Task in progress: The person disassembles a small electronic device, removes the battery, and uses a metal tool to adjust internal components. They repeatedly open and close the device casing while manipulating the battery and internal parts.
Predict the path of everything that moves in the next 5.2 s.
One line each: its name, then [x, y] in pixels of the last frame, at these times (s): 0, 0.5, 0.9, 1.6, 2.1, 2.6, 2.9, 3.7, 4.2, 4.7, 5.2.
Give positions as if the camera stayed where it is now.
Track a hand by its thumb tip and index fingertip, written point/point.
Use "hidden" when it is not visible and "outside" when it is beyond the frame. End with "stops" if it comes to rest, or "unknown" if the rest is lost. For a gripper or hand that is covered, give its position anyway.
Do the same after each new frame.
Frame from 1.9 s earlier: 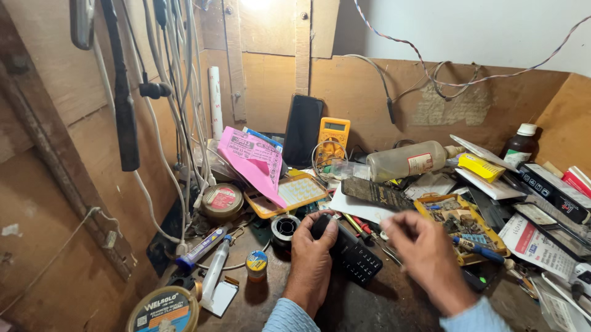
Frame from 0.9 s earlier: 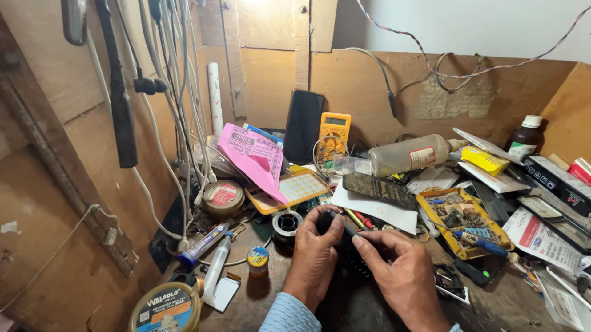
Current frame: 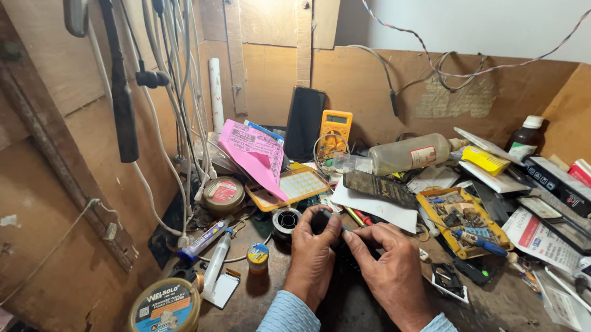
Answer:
black keypad mobile phone: [342, 240] [345, 238] [349, 234] [356, 237] [359, 230] [345, 221] [346, 222] [345, 224] [346, 233] [362, 239] [370, 244]
left hand: [336, 217]/[329, 212] [326, 207]/[327, 201] [349, 221]/[337, 202] [348, 224]/[340, 197] [354, 235]/[349, 209] [338, 226]/[341, 215] [340, 226]/[344, 212] [333, 214]/[326, 194] [328, 213]/[351, 215] [347, 218]/[363, 228] [348, 239]/[354, 229]
right hand: [349, 237]/[357, 240] [365, 241]/[368, 241] [372, 235]/[369, 237] [370, 239]/[364, 239] [372, 230]/[366, 231] [365, 243]/[360, 241] [367, 241]/[361, 241] [350, 252]/[358, 238] [372, 235]/[368, 231] [376, 231]/[380, 213] [361, 247]/[366, 230]

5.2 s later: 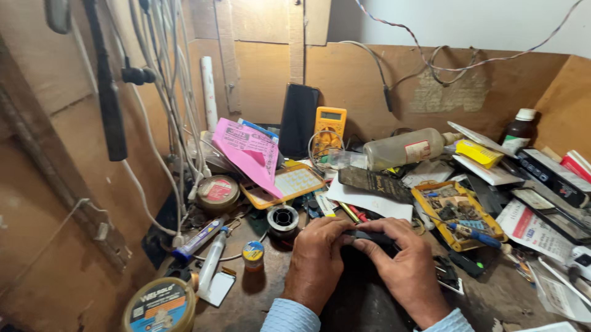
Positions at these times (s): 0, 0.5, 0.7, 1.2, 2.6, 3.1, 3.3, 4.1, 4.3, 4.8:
black keypad mobile phone: [366, 240] [362, 242] [362, 241] [354, 221] [347, 231] [342, 234] stops
left hand: [344, 235]/[350, 225] [343, 241]/[350, 230] [343, 239]/[349, 230] [334, 219]/[334, 215] [331, 213]/[326, 205] [325, 213]/[319, 210] stops
right hand: [358, 243]/[362, 226] [360, 247]/[365, 232] [363, 248]/[365, 231] [369, 226]/[385, 203] [371, 228]/[358, 232] [361, 242]/[353, 233] [363, 243]/[356, 233] stops

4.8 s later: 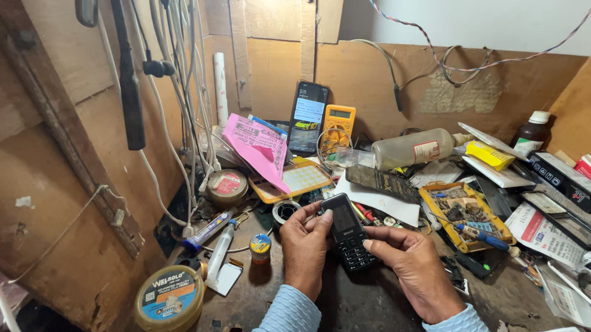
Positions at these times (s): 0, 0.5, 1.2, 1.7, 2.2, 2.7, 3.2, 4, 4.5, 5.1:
left hand: [329, 211]/[327, 203] [329, 211]/[327, 202] [330, 214]/[327, 202] [328, 214]/[326, 203] [343, 206]/[342, 199] [336, 203]/[341, 203] [325, 205]/[337, 197] [346, 218]/[336, 190] [339, 226]/[330, 191] [354, 219]/[337, 189]
right hand: [368, 246]/[362, 232] [369, 242]/[361, 230] [365, 239]/[361, 231] [367, 238]/[358, 229] [363, 242]/[368, 214] [353, 251]/[359, 221] [353, 254]/[358, 234] [364, 241]/[368, 233] stops

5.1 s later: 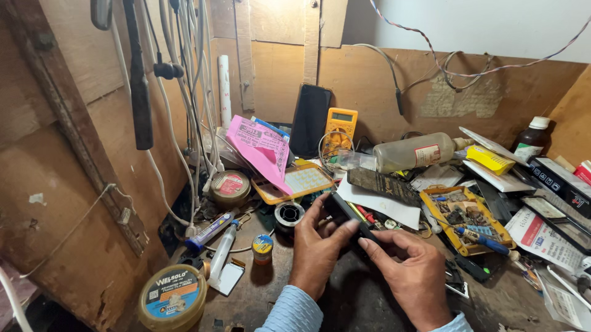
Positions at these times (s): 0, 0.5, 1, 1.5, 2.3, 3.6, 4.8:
curved metal tweezers: hidden hidden hidden [408, 256] [393, 242] [383, 232] [376, 236]
left hand: [355, 222]/[338, 191] [332, 213]/[334, 197] [338, 216]/[339, 204] [333, 218]/[335, 208] [347, 232]/[339, 213] [344, 227]/[335, 206] [346, 227]/[339, 208]
right hand: [366, 243]/[371, 237] [359, 249]/[368, 234] [381, 235]/[380, 229] [425, 232]/[425, 230] [398, 249]/[409, 246] [381, 238]/[378, 236] [377, 241]/[376, 258]

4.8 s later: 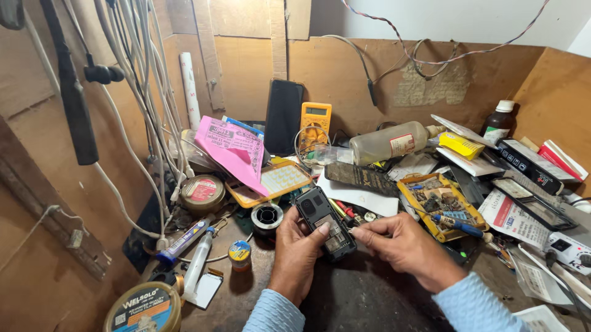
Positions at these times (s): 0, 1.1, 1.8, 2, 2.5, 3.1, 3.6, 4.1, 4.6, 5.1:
black keypad mobile phone: [325, 223] [320, 220] [325, 203] [331, 203] [332, 232] [329, 225] [330, 225] [345, 226] [329, 243] [333, 251]
curved metal tweezers: [356, 231] hidden [376, 265] stops
left hand: [327, 223]/[320, 204] [326, 217]/[322, 205] [317, 213]/[310, 193] [317, 212]/[309, 196] [313, 214]/[308, 204] [314, 219]/[307, 201] [318, 222]/[311, 199] [327, 220]/[318, 201] [307, 219]/[303, 213] [315, 226]/[310, 217]
right hand: [359, 234]/[360, 251] [383, 240]/[386, 232] [398, 227]/[398, 219] [465, 207]/[467, 201] [454, 257]/[459, 251] outside [496, 235]/[495, 212] [386, 253]/[381, 240] [397, 236]/[396, 222] [357, 215]/[360, 191]

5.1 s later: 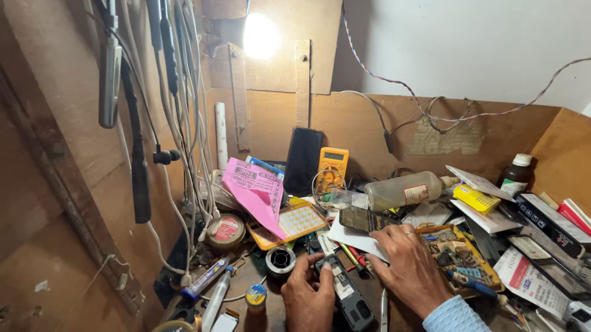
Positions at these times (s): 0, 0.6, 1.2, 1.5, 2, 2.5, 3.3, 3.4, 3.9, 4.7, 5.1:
black keypad mobile phone: [344, 293] [345, 294] [341, 283] [343, 281] [347, 275] [341, 272] [342, 273] [343, 273] [340, 273] [347, 278] [345, 282]
flat metal pry tool with yellow and white grip: [327, 243] [327, 243] [327, 243] [329, 238] [391, 255] [374, 275] [350, 260] [349, 260] [357, 267] [369, 277] [364, 276]
left hand: [327, 266]/[323, 256] [327, 265]/[321, 256] [321, 262]/[320, 253] [324, 259]/[320, 249] [341, 266]/[330, 249] [333, 267]/[324, 238] [334, 268]/[325, 237] [335, 268]/[329, 236] [338, 268]/[331, 236] [335, 267]/[333, 237] [334, 247]/[333, 247]
right hand: [370, 258]/[373, 233] [338, 245]/[349, 238] [323, 246]/[342, 234] [336, 239]/[345, 241] [396, 256]/[388, 246] [374, 268]/[370, 267] [363, 267]/[362, 256] [356, 260]/[357, 249] [353, 259]/[353, 247] [354, 255]/[351, 253] [348, 258]/[346, 252]

